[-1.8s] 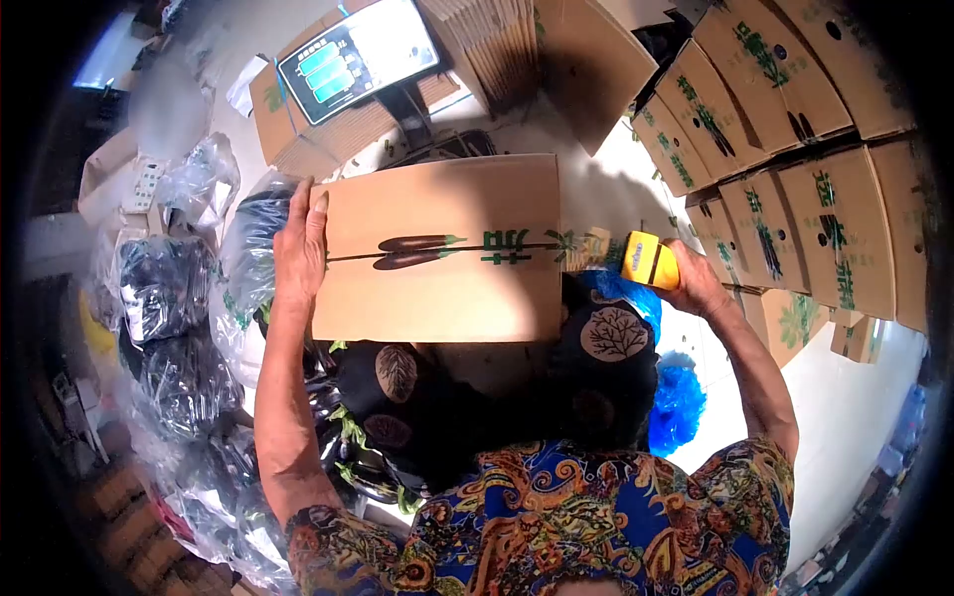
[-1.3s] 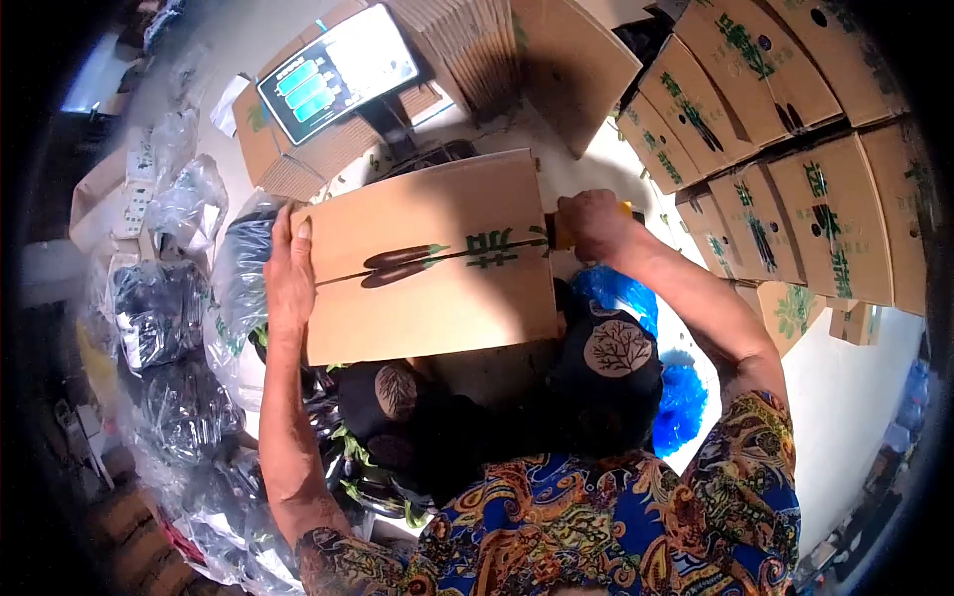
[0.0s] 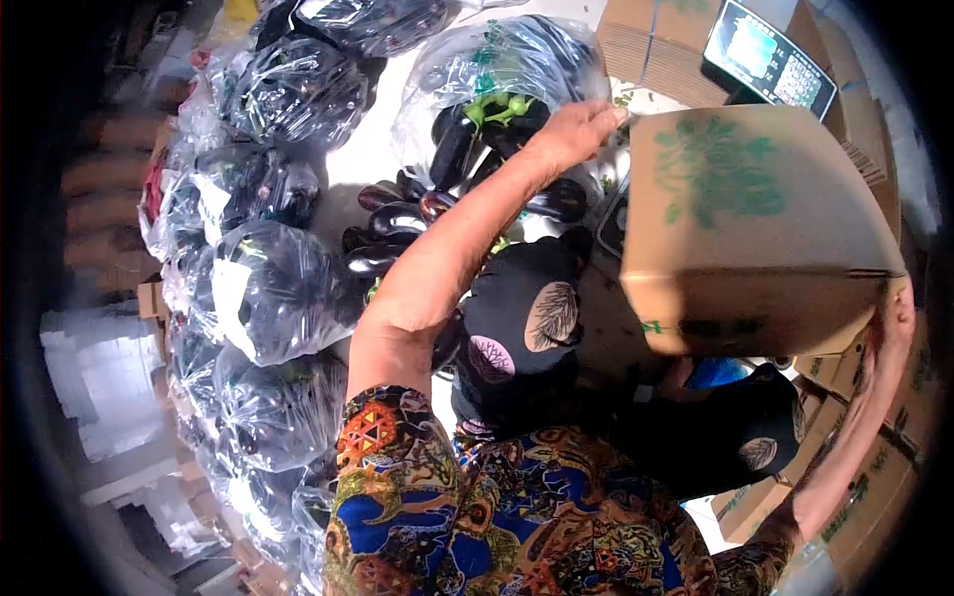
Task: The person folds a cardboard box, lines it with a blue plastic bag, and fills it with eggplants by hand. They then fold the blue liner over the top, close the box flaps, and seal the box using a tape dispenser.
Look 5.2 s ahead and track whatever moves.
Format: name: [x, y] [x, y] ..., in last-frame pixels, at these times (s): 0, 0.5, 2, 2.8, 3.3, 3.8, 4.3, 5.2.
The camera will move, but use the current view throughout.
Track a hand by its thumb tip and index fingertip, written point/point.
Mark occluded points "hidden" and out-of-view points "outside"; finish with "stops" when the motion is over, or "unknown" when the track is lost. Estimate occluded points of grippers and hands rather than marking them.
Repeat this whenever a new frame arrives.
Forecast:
printed cardboard box: [753, 231] [713, 267] [650, 245] [714, 291] stops
blue plastic bag: [718, 372] [718, 372] [718, 372] [880, 401] [835, 342] [827, 311] [751, 343] [663, 400]
left hand: [626, 119]/[614, 118] [691, 210]/[683, 172] [645, 173]/[634, 184] [831, 431]/[882, 392] [667, 353]/[651, 337] [828, 319]/[822, 309] [783, 329]/[793, 328] [570, 166]/[581, 171]
right hand: [889, 286]/[883, 258] [738, 303]/[764, 270] [749, 392]/[752, 392] [880, 481]/[891, 453] unknown

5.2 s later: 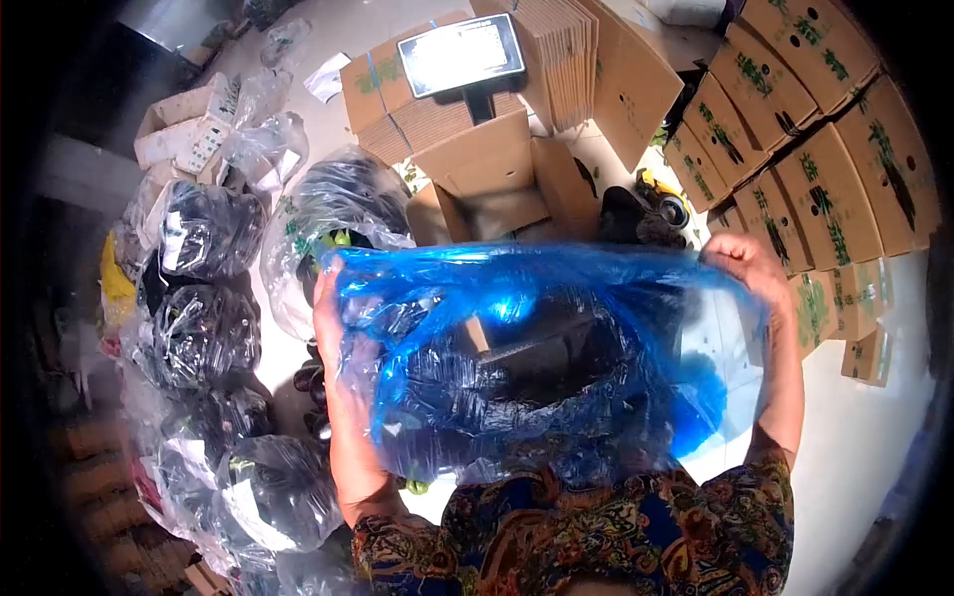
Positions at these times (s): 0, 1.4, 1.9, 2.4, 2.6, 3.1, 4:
blue plastic bag: [537, 335] [559, 321] [542, 243] [478, 180] [485, 197] [470, 164] [464, 144]
left hand: [332, 260]/[347, 257] [444, 244]/[451, 234] [389, 215]/[398, 195] [370, 168]/[369, 153] [406, 197]/[405, 190] [395, 238]/[357, 208] [400, 150]/[391, 148]
right hand: [710, 258]/[708, 261] [599, 326]/[587, 273] [608, 162]/[599, 157] [546, 102]/[546, 97] [551, 129]/[545, 127] [577, 122]/[569, 100] [526, 144]/[526, 137]

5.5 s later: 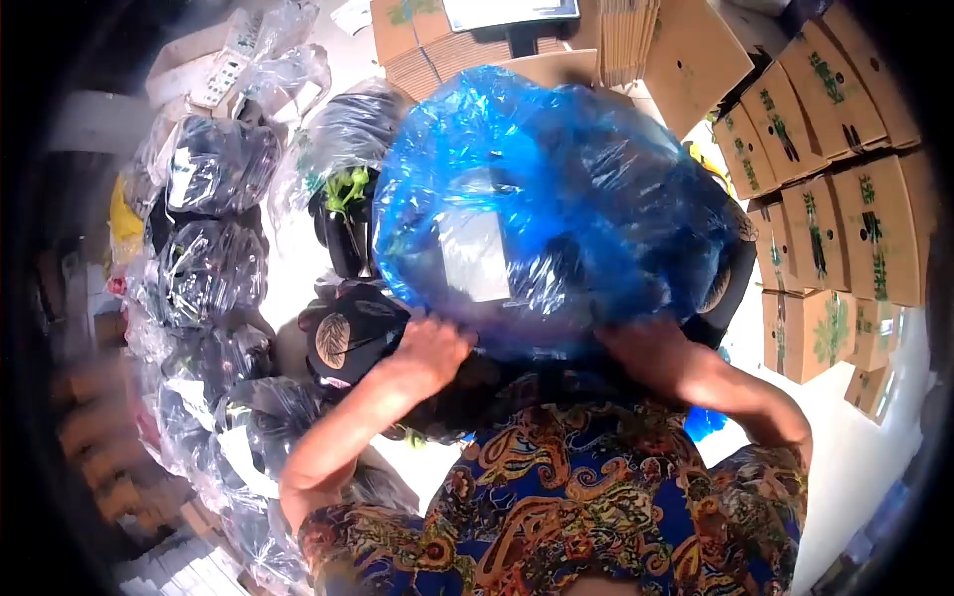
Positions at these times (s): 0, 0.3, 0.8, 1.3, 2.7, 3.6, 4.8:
blue plastic bag: [544, 216] [543, 204] [566, 196] [557, 212] [530, 158] [533, 194] [518, 155]
purple eggplant: hidden hidden hidden hidden hidden [353, 274] [319, 254]
left hand: [453, 347]/[468, 331] [417, 305]/[412, 298] [448, 205]/[452, 190] [443, 232]/[456, 215] [413, 121]/[416, 133] [418, 183]/[427, 184] [330, 235]/[345, 245]
right hand: [622, 351]/[600, 334] [611, 313]/[599, 296] [649, 326]/[638, 303] [657, 203]/[653, 198] [597, 37]/[605, 42] [586, 177]/[568, 164] [518, 125]/[514, 119]

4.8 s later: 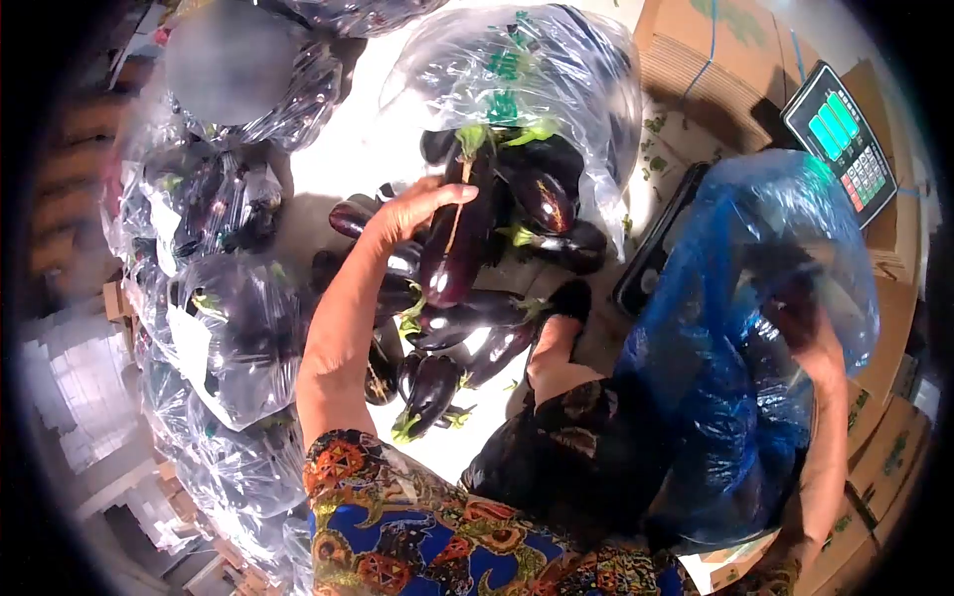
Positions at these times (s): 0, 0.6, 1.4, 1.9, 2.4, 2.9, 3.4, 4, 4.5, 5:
blue plastic bag: [745, 335] [841, 465] [806, 397] [803, 398] [766, 392] [770, 374] [743, 362] stops
purple eggplant: [458, 231] [699, 521] [770, 444] [779, 459] [805, 473] [745, 381] hidden hidden hidden hidden
left hand: [472, 190]/[472, 202] [614, 406]/[631, 360] [802, 188]/[786, 208] [806, 192]/[807, 198] [776, 187]/[766, 198] [761, 197]/[758, 198] [748, 195]/[746, 191] [747, 202]/[748, 195] [752, 211]/[752, 203] [762, 217]/[761, 209]
right hand: [772, 316]/[771, 298] [829, 490]/[871, 483] [747, 527]/[784, 487] [753, 543]/[783, 504] [807, 567]/[785, 517] [744, 377]/[722, 382] [713, 369]/[713, 360] [668, 430]/[657, 413] [668, 424]/[655, 408] [673, 421]/[665, 408]

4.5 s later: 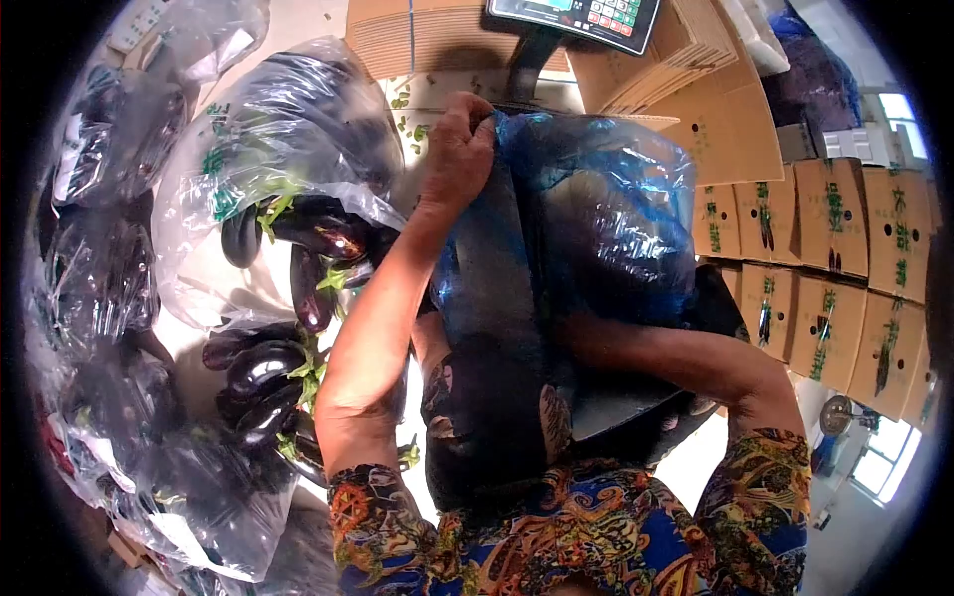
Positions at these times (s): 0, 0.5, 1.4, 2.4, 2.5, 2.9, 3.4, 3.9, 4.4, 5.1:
blue plastic bag: [566, 253] [563, 256] [589, 252] [563, 237] [567, 224] [567, 224] [567, 224] [567, 224] [567, 224] [538, 249]
purple eggplant: hidden hidden hidden [284, 232] [284, 232] [295, 250] [259, 252] [321, 234] [463, 183] [579, 230]
clear plastic sack of eggplants: [280, 161] [280, 161] [280, 161] [260, 164] [267, 165] [264, 145] stops
left hand: [489, 117]/[486, 110] [499, 114]/[495, 109] [465, 94]/[473, 108] [363, 219]/[365, 220] [323, 250]/[328, 251] [294, 205]/[279, 210] [296, 318]/[288, 323] [294, 361]/[305, 290] [451, 160]/[450, 164] [598, 217]/[566, 211]
right hand: [566, 347]/[546, 341] [565, 342]/[552, 335] [687, 149]/[669, 134] [675, 124]/[669, 123] [702, 106]/[693, 97] [659, 114]/[643, 96] [405, 304]/[396, 304] [477, 214]/[414, 272] [605, 309]/[544, 262] [631, 157]/[655, 100]

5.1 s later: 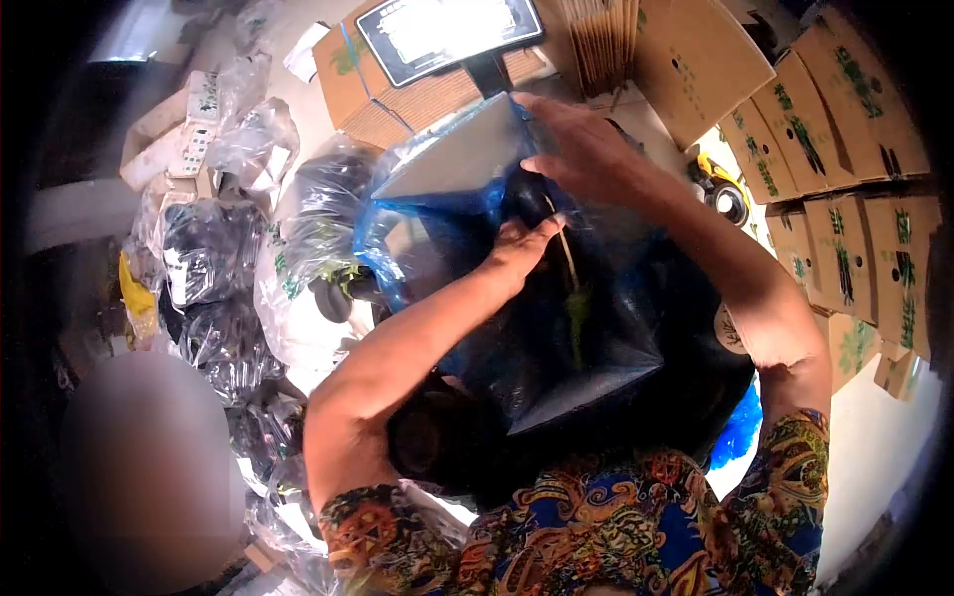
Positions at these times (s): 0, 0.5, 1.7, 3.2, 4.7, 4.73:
blue plastic bag: [514, 268] [515, 267] [489, 276] stops
purple eggplant: [386, 333] [386, 333] [386, 333] [385, 353] [378, 353] [378, 358]
left hand: [563, 219]/[545, 220] [566, 234]/[543, 220] [339, 330]/[339, 328] [370, 421]/[385, 420] [337, 381]/[355, 346] [335, 385]/[354, 349]
right hand: [532, 159]/[521, 91] [526, 173]/[528, 115] [522, 227]/[516, 218] [381, 354]/[381, 344] [386, 373]/[383, 363] [383, 375]/[382, 364]

